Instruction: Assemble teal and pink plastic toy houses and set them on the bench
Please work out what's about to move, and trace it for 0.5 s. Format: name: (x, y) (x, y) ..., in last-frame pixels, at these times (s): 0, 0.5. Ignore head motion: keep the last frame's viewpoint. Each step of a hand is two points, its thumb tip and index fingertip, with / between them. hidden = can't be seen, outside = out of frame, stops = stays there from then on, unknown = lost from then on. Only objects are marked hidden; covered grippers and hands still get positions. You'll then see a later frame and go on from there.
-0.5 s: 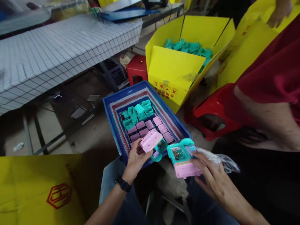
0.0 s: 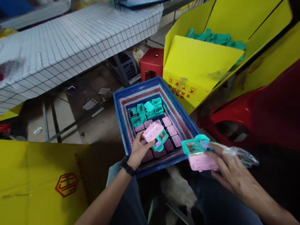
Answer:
teal toy house with pink roof: (156, 136) (166, 134)
teal toy house with pink roof: (200, 154) (180, 135)
left hand: (155, 141)/(146, 132) (170, 138)/(163, 133)
right hand: (213, 167)/(203, 152) (186, 133)/(174, 134)

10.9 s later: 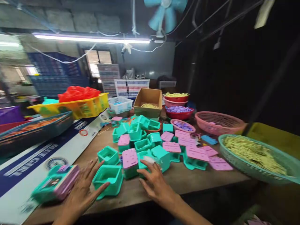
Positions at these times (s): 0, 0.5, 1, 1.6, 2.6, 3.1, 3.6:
teal plastic house shell: (135, 131) (135, 131) (135, 131) (137, 129) (108, 126) (106, 129) (105, 121)
teal plastic house shell: (142, 122) (142, 122) (142, 122) (142, 122) (120, 119) (123, 127) (123, 127)
teal plastic house shell: (154, 125) (154, 125) (154, 125) (154, 125) (154, 125) (154, 125) (135, 122)
left hand: (104, 182)/(103, 165) (120, 163)/(122, 149) (175, 161)/(182, 148) (151, 132)/(150, 127) (107, 118)/(105, 119) (100, 122)/(99, 121) (134, 127)/(137, 126)
right hand: (142, 179)/(135, 172) (203, 142)/(199, 139) (178, 142)/(177, 137) (169, 128)/(166, 128) (119, 127)/(119, 128) (144, 126)/(146, 128) (149, 123)/(151, 124)

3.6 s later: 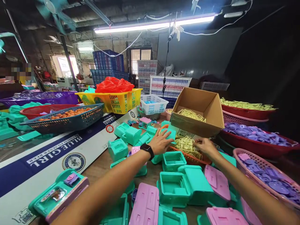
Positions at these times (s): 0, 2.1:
teal plastic house shell: (169, 134) (164, 130)
yellow plastic parts sprue: (188, 146) (179, 150)
left hand: (167, 145)/(172, 143) (163, 138)/(162, 138)
right hand: (191, 143)/(194, 146) (178, 141)/(177, 144)

